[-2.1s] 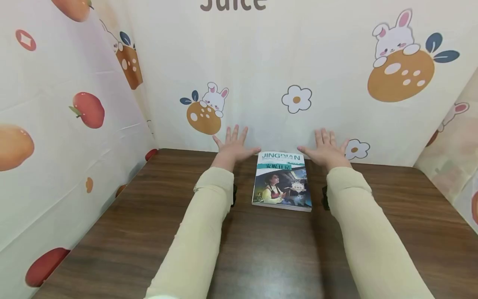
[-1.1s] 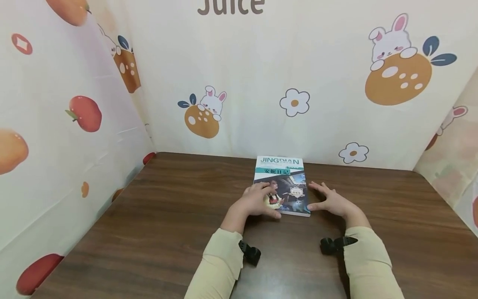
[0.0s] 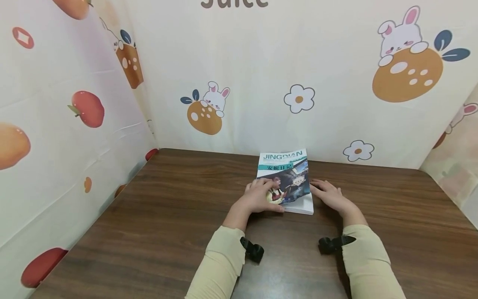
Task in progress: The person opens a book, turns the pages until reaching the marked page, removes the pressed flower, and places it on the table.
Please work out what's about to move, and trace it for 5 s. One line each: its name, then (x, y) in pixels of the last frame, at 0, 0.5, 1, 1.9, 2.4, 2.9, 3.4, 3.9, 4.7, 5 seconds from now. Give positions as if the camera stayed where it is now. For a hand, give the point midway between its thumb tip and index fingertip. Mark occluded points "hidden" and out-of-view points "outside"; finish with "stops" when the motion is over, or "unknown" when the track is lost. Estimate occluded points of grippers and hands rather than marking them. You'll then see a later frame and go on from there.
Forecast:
paperback book with teal and white illustrated cover: (285, 182) (285, 181) (271, 179) (263, 179) stops
left hand: (283, 198) (274, 184) (241, 175) (210, 180) (219, 187) (266, 187) (276, 197) (280, 200) (278, 194) (271, 179)
right hand: (311, 186) (308, 189) (307, 190) (307, 190) (308, 191) (312, 195) (310, 198) (309, 191) (313, 178) (313, 179)

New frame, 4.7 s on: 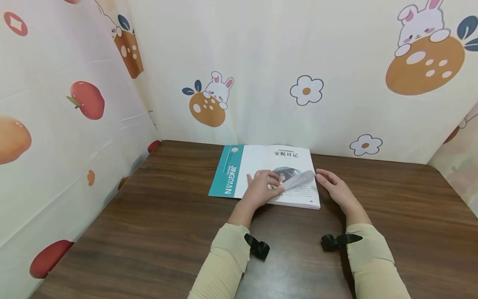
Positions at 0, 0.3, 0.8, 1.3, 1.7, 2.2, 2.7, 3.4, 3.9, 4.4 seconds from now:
left hand: (283, 190) (277, 174) (234, 160) (214, 181) (213, 188) (213, 189) (214, 187) (267, 175) (258, 172) (293, 191)

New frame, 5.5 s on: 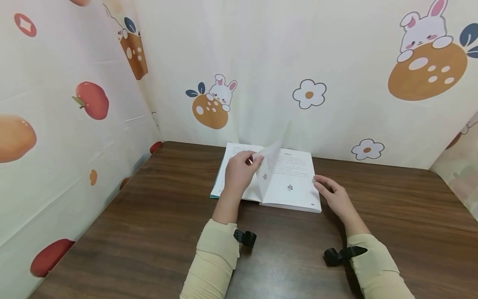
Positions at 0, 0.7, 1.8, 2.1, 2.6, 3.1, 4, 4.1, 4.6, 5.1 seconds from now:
left hand: (261, 158) (233, 159) (216, 182) (216, 185) (216, 186) (216, 184) (238, 171) (247, 172) (293, 199) (296, 198)
right hand: (317, 180) (317, 182) (316, 183) (316, 184) (315, 184) (314, 187) (313, 195) (313, 192) (317, 185) (316, 185)

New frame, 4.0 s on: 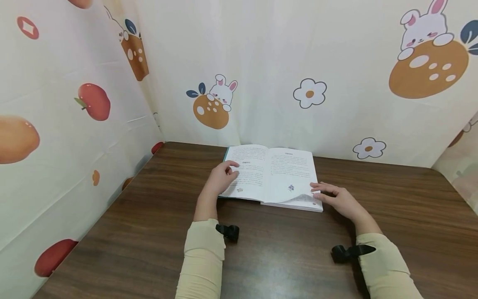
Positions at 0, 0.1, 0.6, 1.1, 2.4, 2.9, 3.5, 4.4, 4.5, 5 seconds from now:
left hand: (239, 171) (248, 172) (294, 198) (297, 198) (269, 178) (249, 162) (232, 160) (216, 184) stops
right hand: (314, 194) (314, 191) (318, 185) (317, 184) (324, 177) (323, 178) (322, 179) (318, 186) stops

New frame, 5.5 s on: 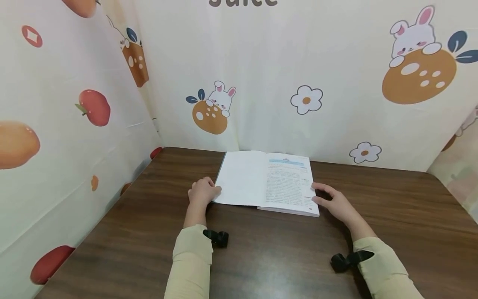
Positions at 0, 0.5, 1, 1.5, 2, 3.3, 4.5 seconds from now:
left hand: (216, 190) (260, 183) (267, 186) (295, 202) (284, 177) (217, 177) (218, 193)
right hand: (314, 192) (312, 203) (311, 197) (312, 192) (319, 183) (316, 186) unknown

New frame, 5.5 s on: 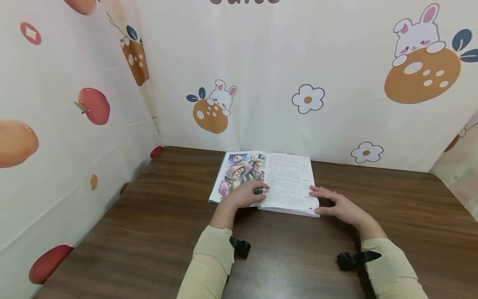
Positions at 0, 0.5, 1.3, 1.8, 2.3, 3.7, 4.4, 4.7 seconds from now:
left hand: (268, 194) (270, 193) (302, 198) (293, 175) (264, 160) (219, 174) (217, 186) (218, 188)
right hand: (313, 204) (313, 198) (315, 190) (321, 186) (319, 188) unknown

